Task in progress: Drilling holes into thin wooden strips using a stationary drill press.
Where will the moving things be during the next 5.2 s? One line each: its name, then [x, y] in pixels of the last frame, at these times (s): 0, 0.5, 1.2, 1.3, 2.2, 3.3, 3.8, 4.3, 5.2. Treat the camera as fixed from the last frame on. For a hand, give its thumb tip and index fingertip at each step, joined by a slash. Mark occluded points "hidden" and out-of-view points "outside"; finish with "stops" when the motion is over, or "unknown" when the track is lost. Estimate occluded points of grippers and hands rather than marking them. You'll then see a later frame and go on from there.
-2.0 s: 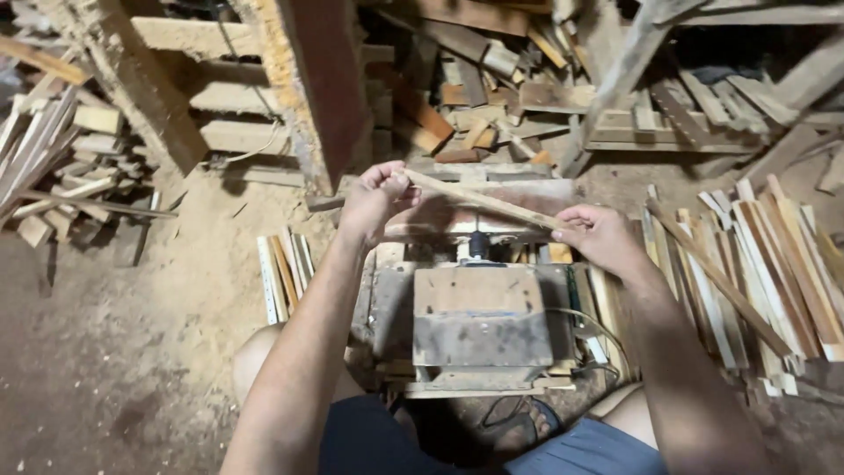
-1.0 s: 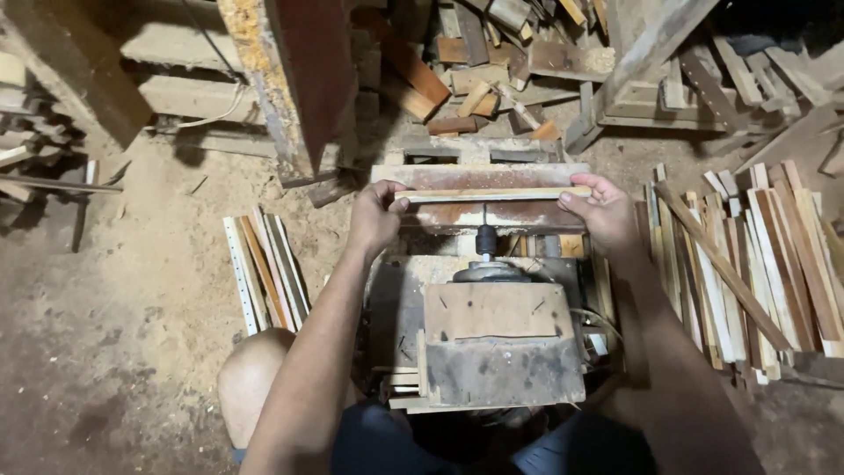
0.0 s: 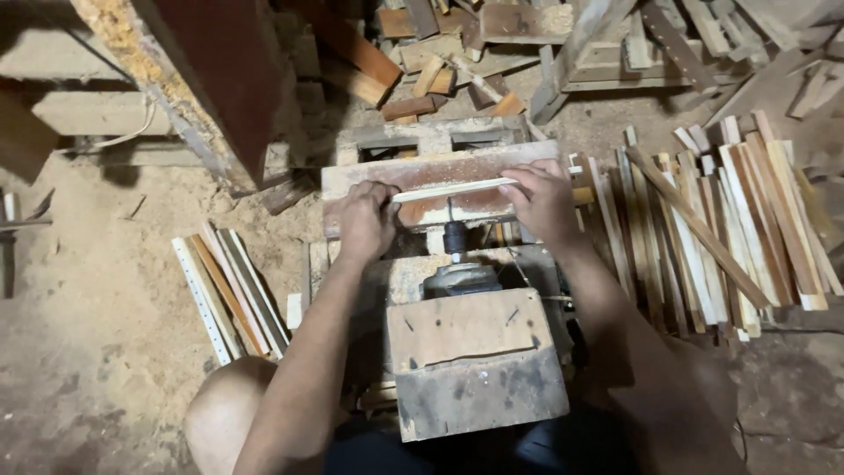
thin pale wooden strip: [472, 186] [500, 187] [513, 186] [513, 187] [514, 190] [511, 194] [500, 187] [499, 190] [496, 193]
left hand: [397, 208]/[396, 200] [423, 206]/[422, 197] [431, 205]/[430, 194] [431, 205]/[431, 196] [435, 206]/[434, 200] [435, 210]/[434, 204] [428, 201]/[423, 194] [427, 204]/[424, 198] [430, 206]/[424, 201]
right hand: [499, 189]/[501, 175] [480, 199]/[483, 180] [474, 199]/[479, 185] [475, 198]/[479, 186] [478, 201]/[484, 191] [479, 204]/[484, 192] [477, 197]/[485, 181] [477, 197]/[485, 184] [477, 199]/[485, 190]

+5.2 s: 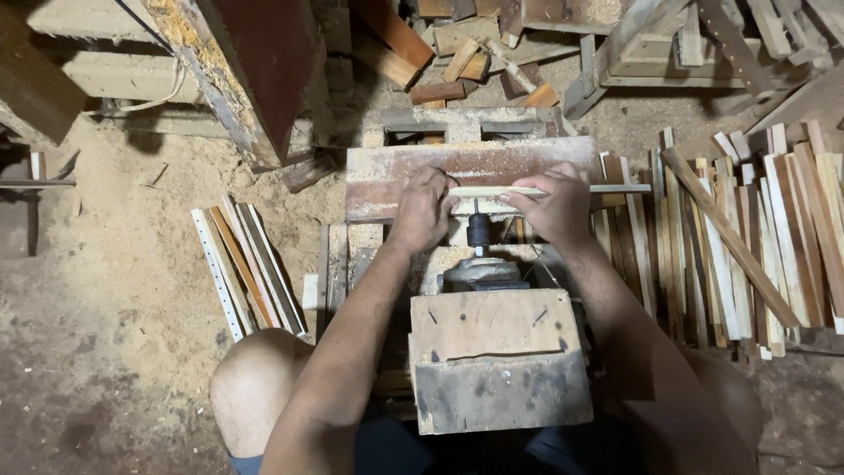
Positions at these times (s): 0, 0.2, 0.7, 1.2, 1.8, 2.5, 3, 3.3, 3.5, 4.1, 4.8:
thin pale wooden strip: [526, 190] [527, 189] [512, 183] [509, 187] [509, 191] [495, 185] stops
left hand: [456, 199]/[450, 194] [453, 199]/[450, 195] [445, 194]/[443, 187] [446, 196]/[444, 191] [447, 200]/[445, 195] [439, 194]/[437, 187] [440, 193]/[438, 187] [440, 196]/[437, 192] [442, 198]/[438, 193] stops

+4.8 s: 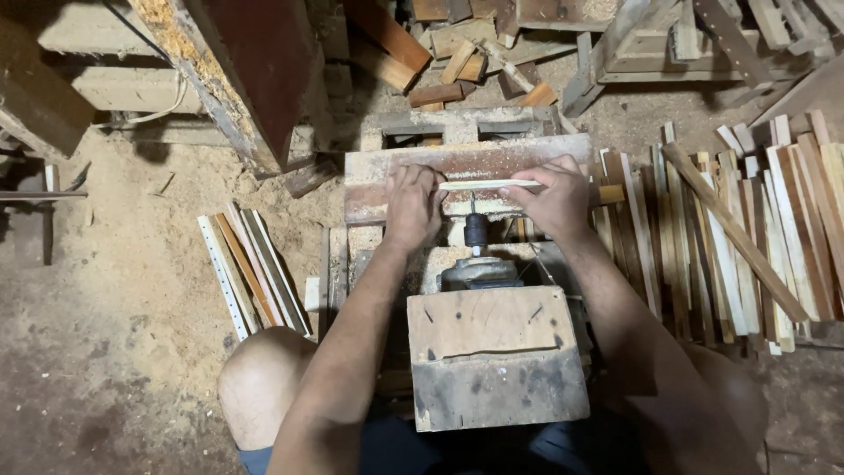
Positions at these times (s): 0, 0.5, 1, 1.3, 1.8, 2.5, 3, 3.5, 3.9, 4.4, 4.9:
thin pale wooden strip: [485, 185] [486, 189] [490, 181] [489, 182] [487, 181] [489, 189] [470, 182] [471, 184] [473, 189] [462, 181] [458, 183]

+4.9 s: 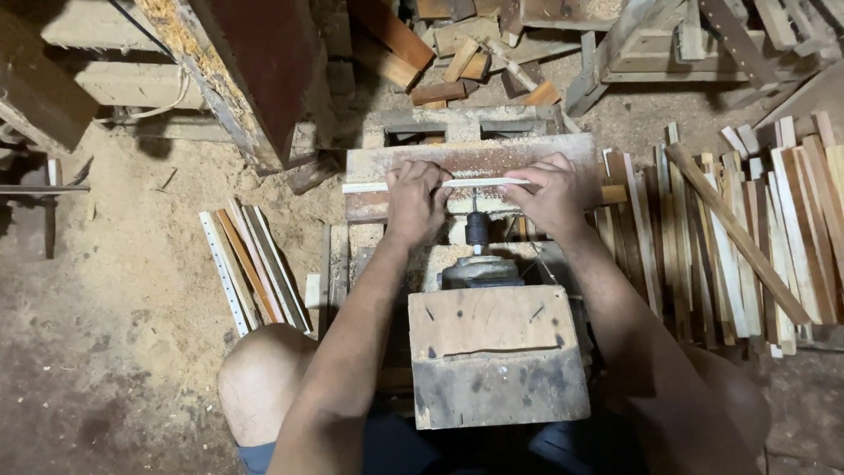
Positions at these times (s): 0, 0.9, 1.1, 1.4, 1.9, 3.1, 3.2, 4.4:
thin pale wooden strip: [462, 183] [453, 176] [449, 180] [447, 181] [448, 186] [435, 185] [435, 186] [420, 186]

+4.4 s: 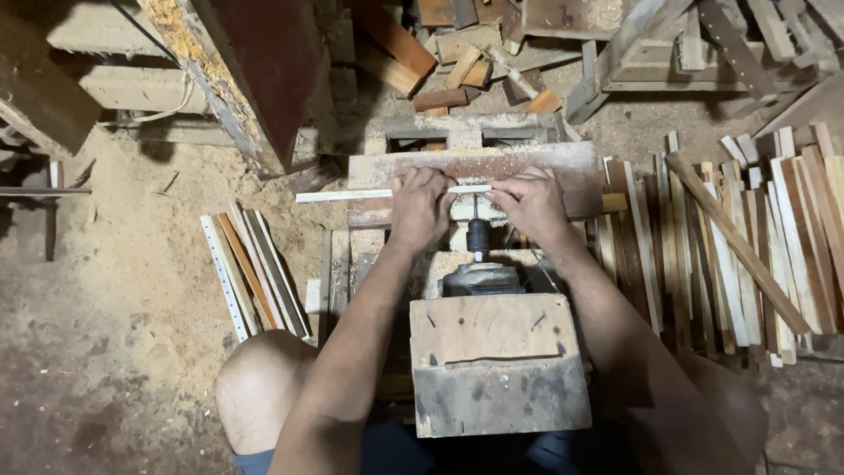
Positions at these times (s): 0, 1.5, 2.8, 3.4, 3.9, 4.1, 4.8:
thin pale wooden strip: [419, 191] [418, 192] [235, 277] [268, 259] [254, 272] stops
left hand: [452, 196]/[450, 192] [452, 196]/[449, 191] [220, 297]/[209, 290] [240, 296]/[239, 291] [210, 279]/[226, 269] [202, 259]/[228, 245] [737, 276]/[712, 234]
right hand: [493, 194]/[490, 185] [494, 192]/[488, 182] [230, 386]/[239, 363] [272, 321]/[268, 310] [239, 297]/[250, 270] [226, 299]/[242, 247] [737, 287]/[764, 266]

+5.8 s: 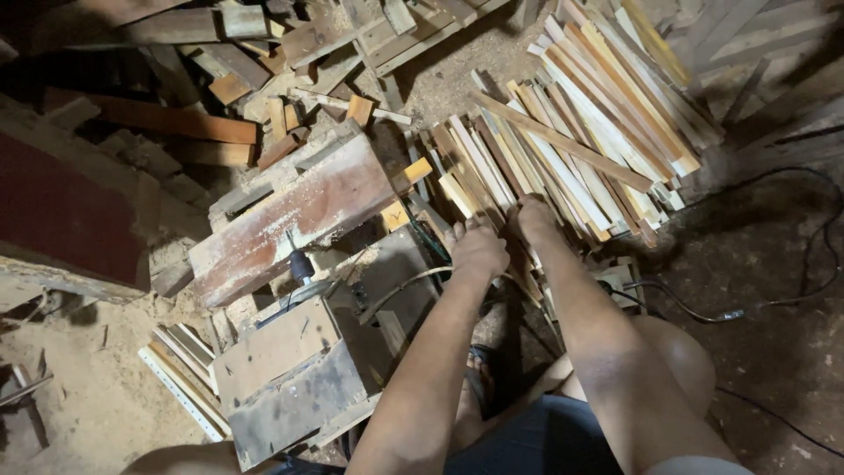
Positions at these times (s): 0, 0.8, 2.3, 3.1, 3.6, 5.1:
thin pale and tan wooden strip: [514, 218] [468, 163] [278, 230] [254, 163] [328, 203] [330, 198]
left hand: [502, 244]/[479, 222] [468, 190]/[456, 190] [235, 263]/[229, 258] [247, 265]/[242, 250] [269, 251]/[253, 233] [293, 242]/[289, 235]
right hand: [522, 205]/[517, 204] [503, 176]/[499, 171] [321, 222]/[319, 203] [265, 161]/[269, 149] [324, 213]/[308, 209] [319, 219]/[318, 206]

